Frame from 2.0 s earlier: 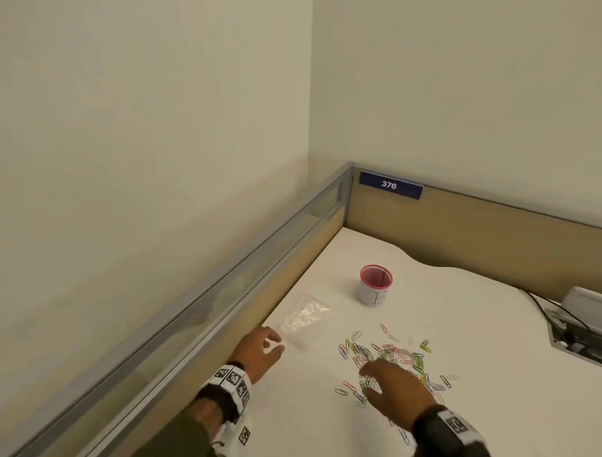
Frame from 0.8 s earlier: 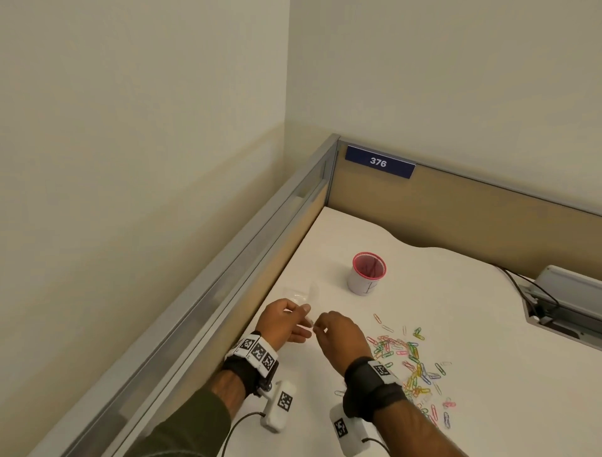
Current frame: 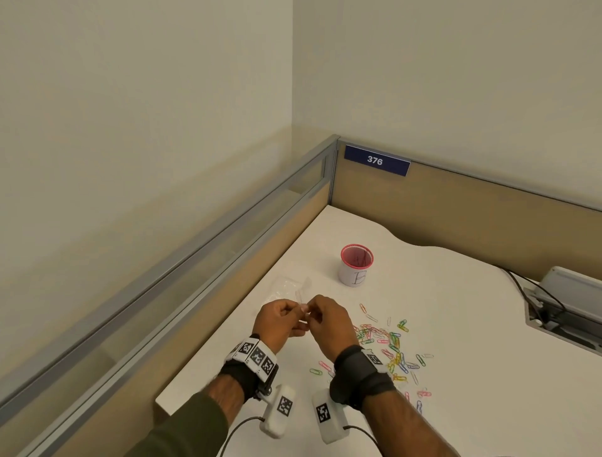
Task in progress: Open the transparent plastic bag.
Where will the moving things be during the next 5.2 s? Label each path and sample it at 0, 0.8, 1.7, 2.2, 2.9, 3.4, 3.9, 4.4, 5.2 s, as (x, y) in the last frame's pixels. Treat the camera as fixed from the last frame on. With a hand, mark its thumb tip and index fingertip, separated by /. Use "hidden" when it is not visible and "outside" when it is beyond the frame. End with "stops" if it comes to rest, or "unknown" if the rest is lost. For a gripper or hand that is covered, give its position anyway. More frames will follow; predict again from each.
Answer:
transparent plastic bag: (301, 309) (305, 298) (305, 309) (308, 307) (307, 303) (305, 298) (295, 300) (295, 298) (295, 294)
left hand: (304, 305)/(305, 312) (308, 293)/(305, 299) (303, 293)/(306, 303) (306, 298)/(304, 309) (318, 338)/(306, 278) (303, 313)/(301, 291) (304, 316)/(299, 292) (306, 314)/(302, 299) (309, 321)/(305, 289)
right hand: (309, 311)/(307, 312) (306, 298)/(307, 299) (310, 296)/(307, 301) (316, 299)/(314, 303) (315, 300)/(310, 300) (315, 288)/(317, 284) (300, 290)/(296, 299) (287, 303)/(291, 299) (291, 306)/(288, 308)

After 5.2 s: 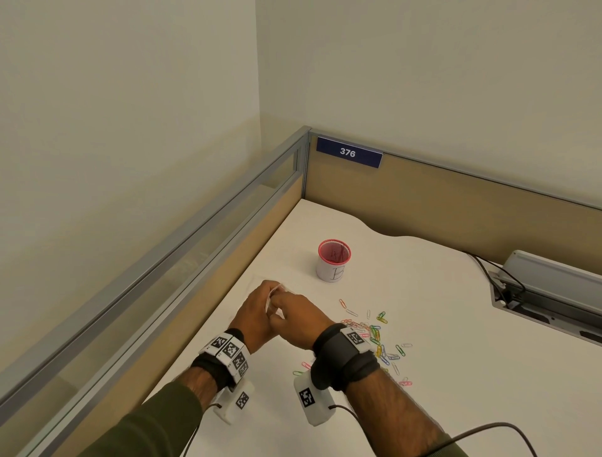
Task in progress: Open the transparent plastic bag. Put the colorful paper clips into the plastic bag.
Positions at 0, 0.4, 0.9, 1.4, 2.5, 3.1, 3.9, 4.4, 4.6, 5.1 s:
transparent plastic bag: (274, 298) (271, 298) (258, 296) (261, 302) (267, 310) (277, 308) (293, 310) (278, 306) (277, 308) (285, 307)
colorful paper clips: (370, 337) (370, 337) (370, 337) (370, 337) (339, 350) (341, 348) (329, 346) stops
left hand: (291, 323)/(284, 291) (282, 310)/(280, 298) (276, 309)/(263, 292) (279, 316)/(267, 297) (284, 327)/(271, 305) (293, 322)/(280, 299) (308, 323)/(298, 302) (290, 319)/(280, 301) (289, 320)/(279, 302) (296, 320)/(286, 301)
right hand: (271, 312)/(268, 314) (269, 309)/(266, 311) (394, 331)/(390, 322) (377, 358)/(375, 347) (350, 359)/(348, 348) (357, 321)/(359, 324) (306, 278)/(301, 280) (355, 350)/(362, 332) (333, 362)/(346, 338) (356, 337)/(353, 339)

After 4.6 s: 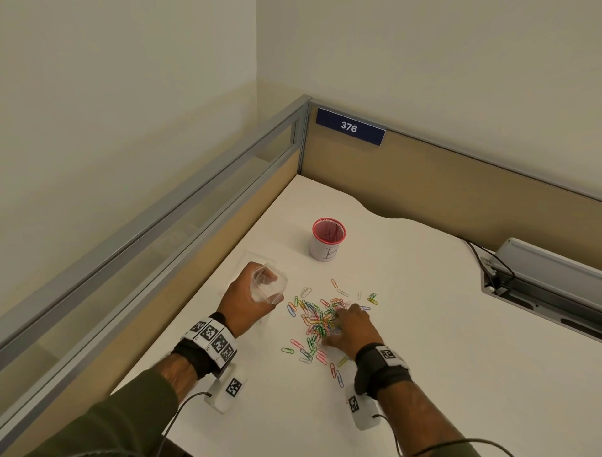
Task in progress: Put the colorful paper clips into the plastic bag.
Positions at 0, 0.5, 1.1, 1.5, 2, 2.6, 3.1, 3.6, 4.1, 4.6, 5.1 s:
transparent plastic bag: (268, 285) (276, 285) (285, 282) (283, 285) (271, 281) (273, 278) (270, 279) (277, 280) (283, 280) (287, 279) (290, 279)
colorful paper clips: (320, 324) (321, 324) (331, 272) (288, 279) (320, 323) (322, 323) (317, 325) (317, 323) (339, 277) (296, 267) (319, 331)
left hand: (280, 298)/(270, 279) (287, 298)/(278, 279) (297, 296)/(289, 276) (302, 294)/(291, 275) (284, 294)/(273, 275) (285, 292)/(275, 272) (285, 292)/(274, 274) (292, 293)/(280, 274) (296, 292)/(285, 274) (304, 287)/(294, 267) (301, 289)/(291, 271)
right hand: (322, 340)/(335, 317) (346, 317)/(342, 319) (333, 268)/(331, 266) (289, 271)/(286, 270) (381, 301)/(377, 292) (349, 317)/(346, 311) (331, 322)/(332, 314) (336, 323)/(333, 320) (342, 271)/(340, 265) (297, 267)/(290, 263) (335, 265)/(329, 262)

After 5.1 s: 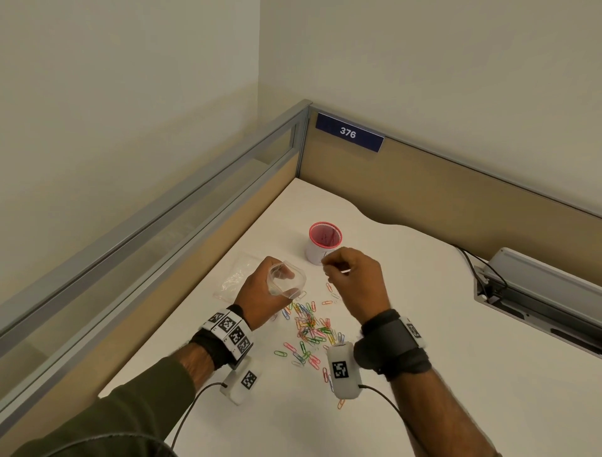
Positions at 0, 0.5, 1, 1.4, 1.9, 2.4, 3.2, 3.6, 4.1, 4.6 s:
transparent plastic bag: (286, 282) (278, 286) (277, 289) (273, 287) (268, 281) (271, 284) (282, 285) (271, 279) (274, 279) (258, 279)
left hand: (296, 292)/(287, 274) (290, 296)/(280, 279) (289, 300)/(280, 281) (287, 298)/(277, 280) (280, 292)/(270, 274) (282, 294)/(272, 275) (298, 293)/(287, 274) (283, 290)/(273, 272) (286, 290)/(276, 272) (269, 290)/(259, 273)
right hand: (331, 269)/(325, 266) (348, 356)/(340, 352) (342, 349)/(328, 343) (357, 347)/(355, 344) (313, 351)/(324, 329) (337, 325)/(331, 326) (294, 266)/(291, 266) (386, 337)/(403, 327) (338, 335)/(363, 330) (333, 303)/(330, 284)

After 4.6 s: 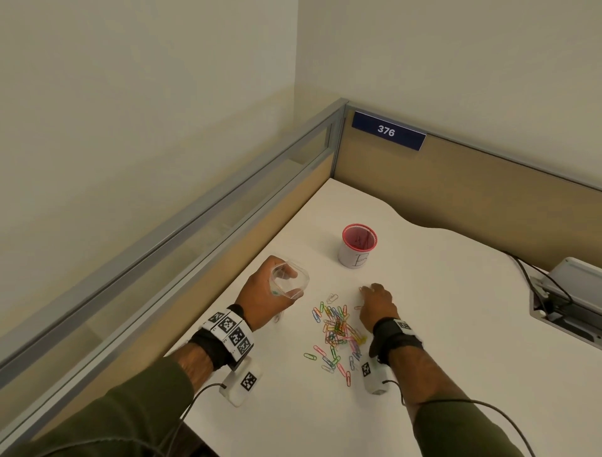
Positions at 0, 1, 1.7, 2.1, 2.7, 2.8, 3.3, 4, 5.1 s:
transparent plastic bag: (289, 281) (295, 292) (305, 297) (309, 298) (300, 293) (296, 293) (295, 293) (295, 290) (306, 293)
colorful paper clips: (338, 333) (330, 330) (347, 298) (311, 287) (339, 343) (339, 343) (336, 343) (330, 336) (315, 277)
left hand: (300, 292)/(290, 275) (307, 303)/(298, 286) (316, 308)/(307, 290) (324, 309)/(313, 287) (311, 306)/(303, 288) (307, 305)/(298, 288) (306, 305)/(298, 287) (307, 302)/(298, 285) (320, 301)/(309, 280)
right hand: (365, 308)/(363, 289) (333, 343)/(330, 327) (347, 298)/(344, 297) (310, 288)/(308, 285) (375, 327)/(368, 317) (371, 347)/(366, 339) (330, 370)/(350, 338) (342, 336)/(342, 332) (307, 279)/(309, 275)

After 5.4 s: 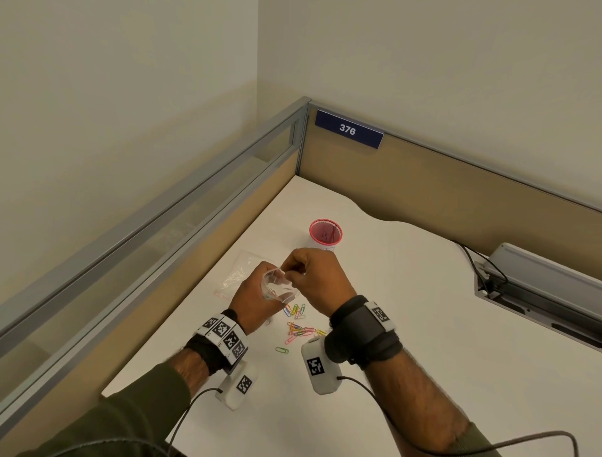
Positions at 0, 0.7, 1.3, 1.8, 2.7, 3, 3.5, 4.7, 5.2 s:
transparent plastic bag: (277, 287) (267, 287) (264, 286) (249, 288) (256, 287) (259, 287) stops
colorful paper clips: (299, 328) (302, 332) (298, 322) (294, 319) (307, 329) (311, 333) (303, 329) stops
left hand: (292, 295)/(283, 278) (279, 296)/(272, 280) (276, 296)/(268, 280) (261, 297)/(254, 281) (269, 295)/(260, 279) (272, 296)/(263, 280) stops
right hand: (287, 270)/(283, 269) (323, 344)/(315, 337) (306, 346)/(291, 341) (305, 311)/(297, 292) (295, 327)/(291, 323) (314, 343)/(315, 313) (318, 326)/(315, 321) (309, 271)/(301, 267) (317, 336)/(314, 322)

